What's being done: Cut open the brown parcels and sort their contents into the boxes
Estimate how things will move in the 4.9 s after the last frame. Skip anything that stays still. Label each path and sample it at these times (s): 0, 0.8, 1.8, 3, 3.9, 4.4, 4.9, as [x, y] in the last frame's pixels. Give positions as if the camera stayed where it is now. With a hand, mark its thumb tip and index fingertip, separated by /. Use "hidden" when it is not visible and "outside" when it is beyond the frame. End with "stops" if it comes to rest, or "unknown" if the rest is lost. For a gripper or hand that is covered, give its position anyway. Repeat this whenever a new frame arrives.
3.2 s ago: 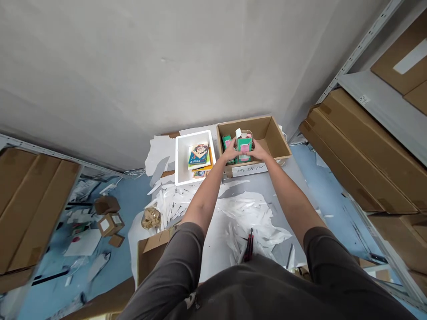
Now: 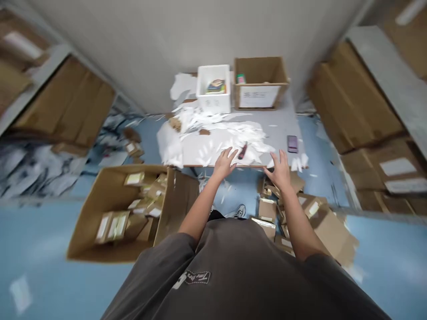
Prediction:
taped brown parcel with white label: [112, 227] [112, 227] [121, 229] [183, 150] [209, 142] stops
left hand: [235, 165]/[238, 152] [108, 239]/[91, 237] [126, 236]/[109, 232] [175, 165]/[175, 143] [207, 158]/[205, 142] [205, 151]/[206, 142] [205, 135]/[203, 128]
right hand: [265, 169]/[269, 154] [106, 216]/[79, 210] [131, 220]/[111, 227] [193, 161]/[181, 143] [213, 144]/[215, 145] [209, 152]/[212, 143] [213, 134]/[219, 130]

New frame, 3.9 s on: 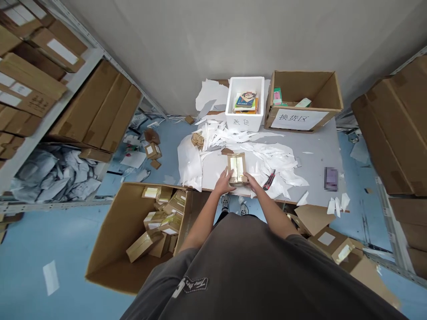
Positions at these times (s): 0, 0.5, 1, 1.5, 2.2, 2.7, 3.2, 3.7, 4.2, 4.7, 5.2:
red and black utility knife: [270, 180] [270, 180] [270, 180] [270, 180] [270, 180] [270, 180] [270, 180] [269, 180] [269, 181] [250, 158] [248, 166]
left hand: [234, 189]/[233, 170] [232, 180]/[233, 169] [234, 163]/[231, 152] [234, 167]/[230, 156] [236, 177]/[234, 165] [243, 175]/[238, 159] [241, 169]/[234, 155] [238, 177]/[240, 154] [241, 181]/[238, 158] stops
right hand: [242, 174]/[241, 171] [236, 181]/[239, 170] [244, 162]/[249, 156] [244, 167]/[246, 157] [247, 177]/[245, 167] [249, 174]/[249, 161] [246, 168]/[248, 156] [266, 175]/[268, 170] [269, 173]/[273, 176] [249, 159]/[250, 159] [244, 171]/[247, 167]

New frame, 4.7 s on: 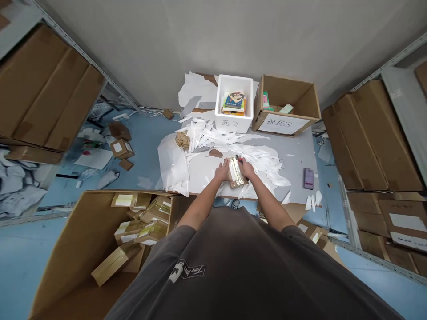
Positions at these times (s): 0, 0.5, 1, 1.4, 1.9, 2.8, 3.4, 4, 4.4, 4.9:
taped brown parcel with white label: [236, 172] [235, 170] [238, 172] [237, 174] [229, 173] [230, 173] [230, 174] [230, 178] [232, 177] [225, 175]
red and black utility knife: [240, 161] [235, 168] [246, 176] [255, 182] [251, 169] [257, 192] [254, 184] [272, 175] [249, 182] [236, 160]
left hand: [233, 184]/[231, 160] [233, 183]/[231, 161] [234, 184]/[232, 162] [237, 185]/[228, 165] [237, 183]/[241, 174] [236, 186]/[239, 174] [237, 177]/[237, 164] [236, 178]/[235, 169] [231, 177]/[230, 168] [221, 185]/[223, 176]
right hand: [240, 162]/[241, 162] [235, 174]/[238, 170] [243, 193]/[244, 192] [248, 178]/[254, 179] [242, 172]/[246, 168] [243, 187]/[246, 190] [248, 184]/[247, 182] [265, 177]/[267, 175] [241, 182]/[246, 180] [229, 163]/[235, 160]

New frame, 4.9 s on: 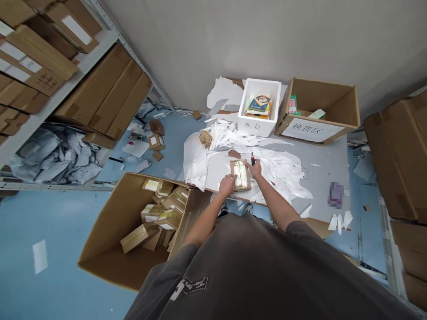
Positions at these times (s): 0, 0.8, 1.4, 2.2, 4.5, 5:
red and black utility knife: [253, 161] [254, 179] [254, 184] [255, 194] [252, 189] [257, 189]
right hand: [245, 164]/[252, 162] [249, 171]/[253, 173] [251, 185]/[253, 186] [246, 189]/[251, 192] [249, 183]/[249, 182] [253, 181]/[252, 179]

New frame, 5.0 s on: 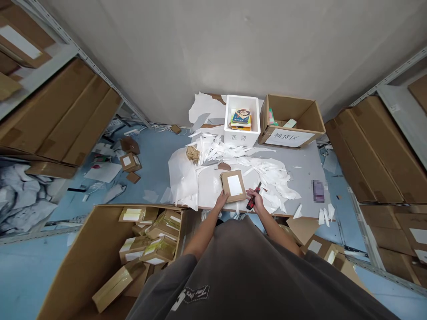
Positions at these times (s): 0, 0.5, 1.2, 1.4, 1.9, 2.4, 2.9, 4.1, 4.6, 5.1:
taped brown parcel with white label: [234, 186] [227, 179] [226, 179] [227, 180] [229, 179] [231, 184] [228, 182] stops
red and black utility knife: [254, 197] [242, 192] [224, 171] [228, 173] [239, 179] [249, 186] [248, 176] [250, 190] [264, 178] [243, 186]
right hand: [248, 190]/[247, 189] [242, 190]/[238, 185] [223, 172]/[225, 172] [221, 177]/[226, 174] [236, 193]/[238, 192] [240, 187]/[247, 186] [242, 178]/[245, 178] [247, 191]/[248, 192] [260, 181]/[261, 181] [235, 185]/[240, 185]

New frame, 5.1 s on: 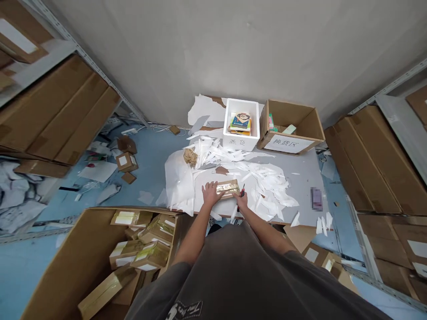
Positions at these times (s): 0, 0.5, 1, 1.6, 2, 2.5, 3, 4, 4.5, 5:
red and black utility knife: [242, 194] [243, 184] [244, 185] [242, 198] [251, 208] [251, 212] [250, 217] [257, 201] [245, 208] [244, 189]
left hand: [222, 191]/[217, 182] [223, 203]/[228, 194] [228, 204]/[229, 195] [229, 207]/[230, 197] [228, 208]/[231, 197] [229, 209]/[232, 201] [231, 206]/[233, 196] [229, 197]/[230, 188] [231, 197]/[228, 188] [223, 206]/[221, 197]
right hand: [233, 192]/[238, 193] [234, 183]/[239, 184] [236, 187]/[243, 187] [237, 201]/[238, 201] [237, 204]/[241, 205] [237, 206]/[242, 207] [238, 213]/[243, 215] [252, 202]/[255, 203] [242, 204]/[247, 204] [240, 183]/[241, 186]

